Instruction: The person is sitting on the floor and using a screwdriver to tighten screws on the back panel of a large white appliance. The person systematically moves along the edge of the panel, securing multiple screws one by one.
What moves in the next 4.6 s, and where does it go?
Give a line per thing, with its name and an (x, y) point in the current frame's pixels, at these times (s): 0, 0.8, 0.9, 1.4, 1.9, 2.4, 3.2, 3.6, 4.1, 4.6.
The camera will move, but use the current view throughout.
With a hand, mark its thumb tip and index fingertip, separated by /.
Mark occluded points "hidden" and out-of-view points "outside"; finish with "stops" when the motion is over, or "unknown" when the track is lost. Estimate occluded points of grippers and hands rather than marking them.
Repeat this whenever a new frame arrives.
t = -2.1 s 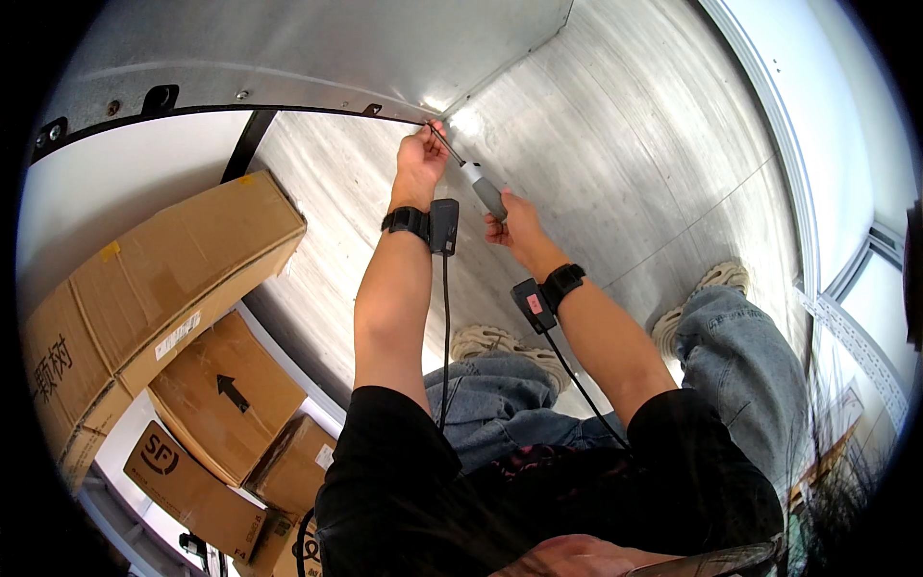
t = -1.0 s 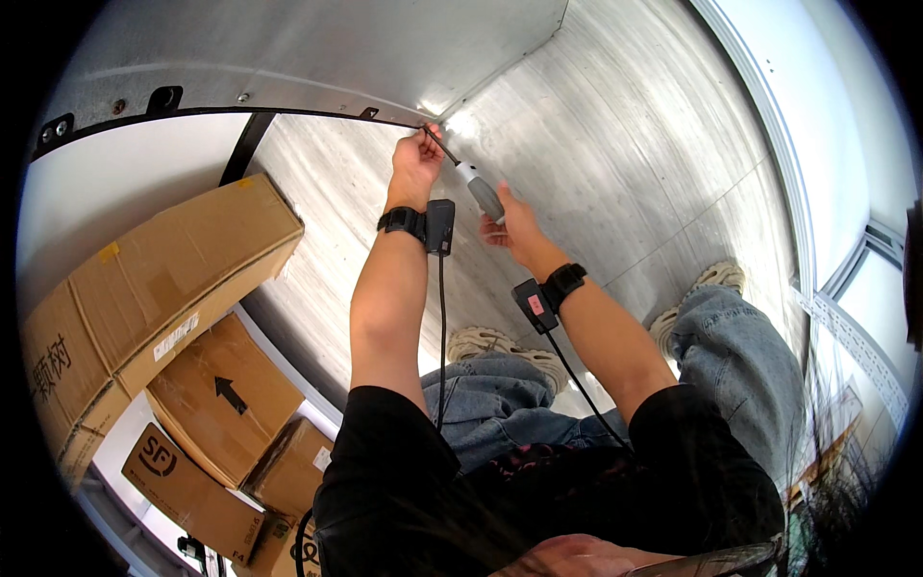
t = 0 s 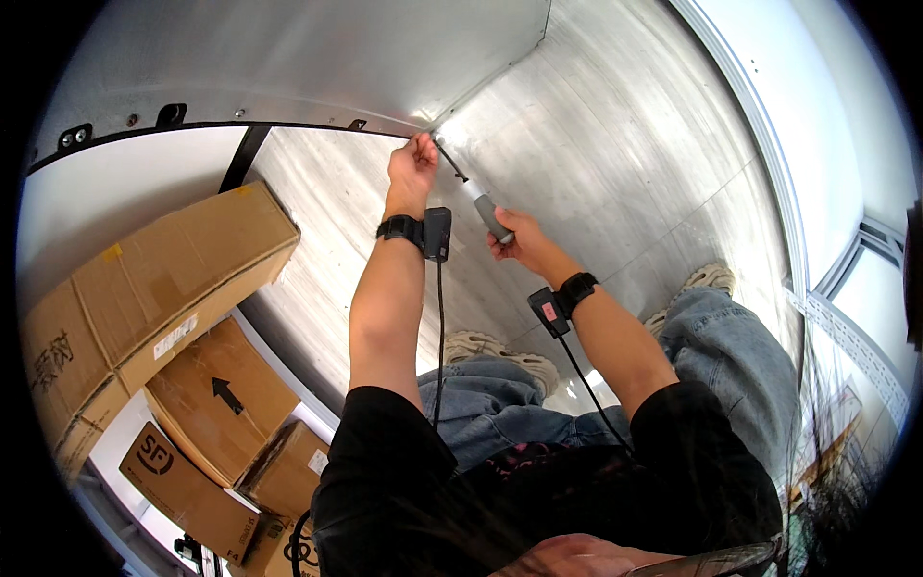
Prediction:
gray and white screwdriver: (475, 190) (769, 107) (769, 106) (753, 88) (753, 87) (624, 94) (562, 130) (553, 141) (537, 123) (539, 121)
small metal screw: hidden hidden hidden hidden hidden (536, 48) (486, 110) (505, 102) (490, 80) (493, 76)
left hand: (413, 139)/(422, 133) (716, 73)/(713, 60) (721, 76)/(718, 65) (713, 75)/(717, 65) (714, 71)/(714, 69) (527, 46)/(536, 44) (477, 108)/(488, 106) (495, 98)/(504, 97) (487, 82)/(494, 83) (489, 81)/(498, 82)
right hand: (499, 206)/(493, 221) (772, 128)/(767, 130) (772, 129)/(768, 132) (757, 113)/(758, 113) (757, 117)/(759, 114) (648, 117)/(643, 102) (587, 150)/(582, 135) (568, 168)/(575, 155) (551, 149)/(556, 142) (554, 146)/(556, 140)

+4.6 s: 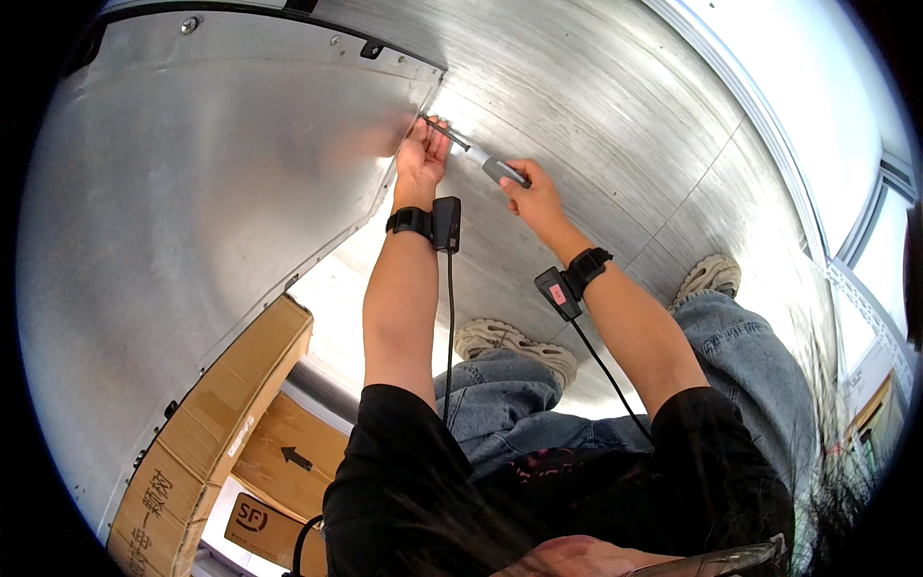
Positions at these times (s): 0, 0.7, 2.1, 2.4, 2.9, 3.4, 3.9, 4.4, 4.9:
right hand: (502, 180)/(505, 169) (506, 171)/(507, 165) (517, 161)/(515, 171) (506, 168)/(512, 173) (507, 162)/(512, 176) (507, 168)/(516, 173) (506, 160)/(505, 180) (506, 155)/(511, 168) (512, 154)/(510, 174)

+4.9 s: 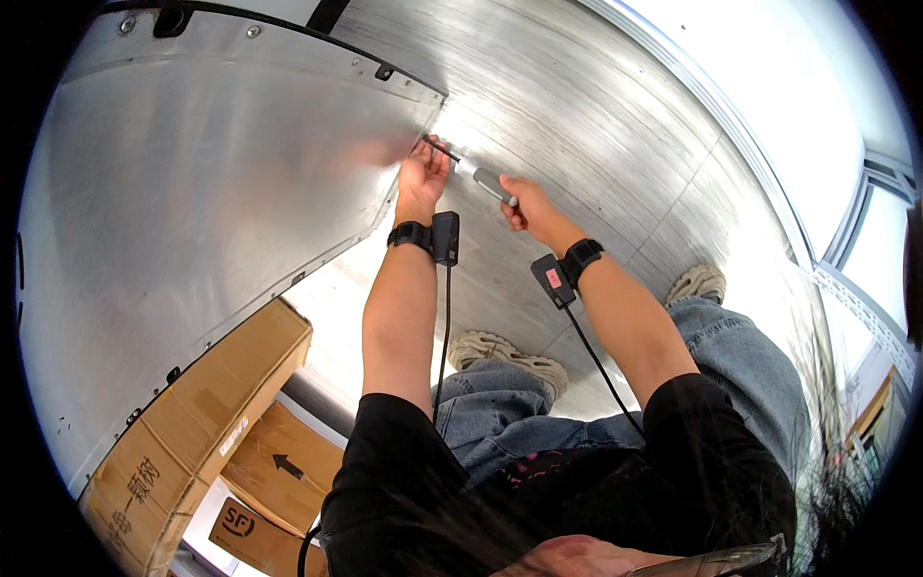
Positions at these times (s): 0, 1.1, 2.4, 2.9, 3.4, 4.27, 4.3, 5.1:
gray and white screwdriver: (469, 169) (597, 129) (537, 167) (487, 205) (459, 230) (438, 234) stops
small metal screw: hidden hidden (473, 114) (427, 179) (412, 209) (393, 196) stops
left hand: (425, 145)/(428, 138) (519, 77)/(517, 74) (459, 117)/(469, 110) (420, 177)/(426, 171) (407, 209)/(414, 203) (391, 200)/(400, 194) stops
right hand: (502, 176)/(500, 194) (616, 155)/(603, 165) (560, 192)/(562, 192) (514, 222)/(525, 215) (484, 248)/(494, 232) (454, 254)/(467, 243) (453, 254)/(466, 243) (458, 238)/(461, 244)

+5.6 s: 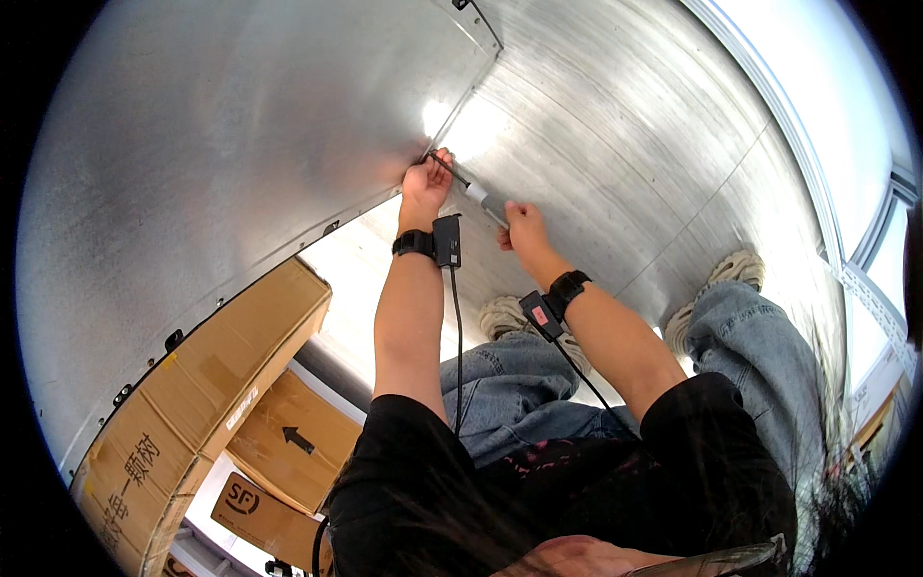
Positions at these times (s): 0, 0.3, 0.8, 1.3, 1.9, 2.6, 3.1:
gray and white screwdriver: (476, 193) (470, 195) (474, 193) (471, 193) (475, 197) (508, 200) (593, 238)
left hand: (427, 157)/(440, 152) (424, 159)/(435, 154) (432, 152)/(445, 152) (423, 159)/(436, 154) (422, 155)/(433, 150) (438, 161)/(432, 154) (540, 168)/(552, 160)
right hand: (506, 203)/(507, 211) (496, 206)/(500, 211) (499, 199)/(503, 210) (497, 196)/(494, 215) (488, 202)/(489, 218) (536, 210)/(518, 232) (612, 232)/(588, 251)

